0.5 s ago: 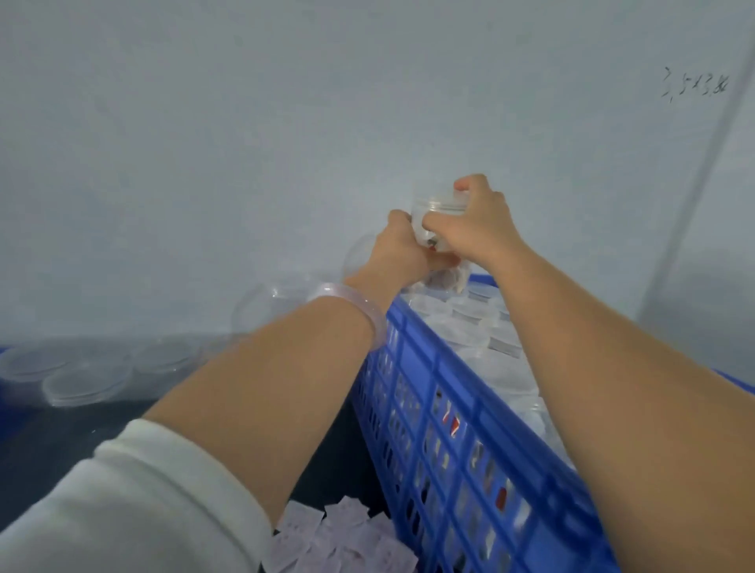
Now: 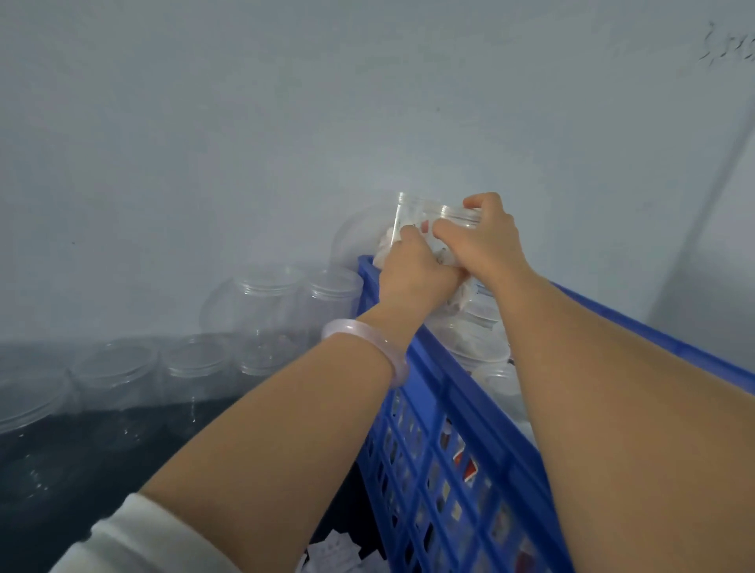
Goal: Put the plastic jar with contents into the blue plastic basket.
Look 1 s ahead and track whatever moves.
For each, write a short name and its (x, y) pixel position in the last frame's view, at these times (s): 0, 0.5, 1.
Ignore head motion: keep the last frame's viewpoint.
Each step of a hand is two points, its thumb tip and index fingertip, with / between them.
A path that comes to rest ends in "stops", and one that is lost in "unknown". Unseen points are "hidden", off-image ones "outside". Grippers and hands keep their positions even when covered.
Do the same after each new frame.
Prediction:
clear plastic jar with packets: (455, 241) (444, 246) (424, 272)
clear plastic jar with packets: hidden (408, 235) (392, 252)
right hand: (433, 220)/(463, 197) (418, 226)/(491, 184) (390, 173)/(446, 119)

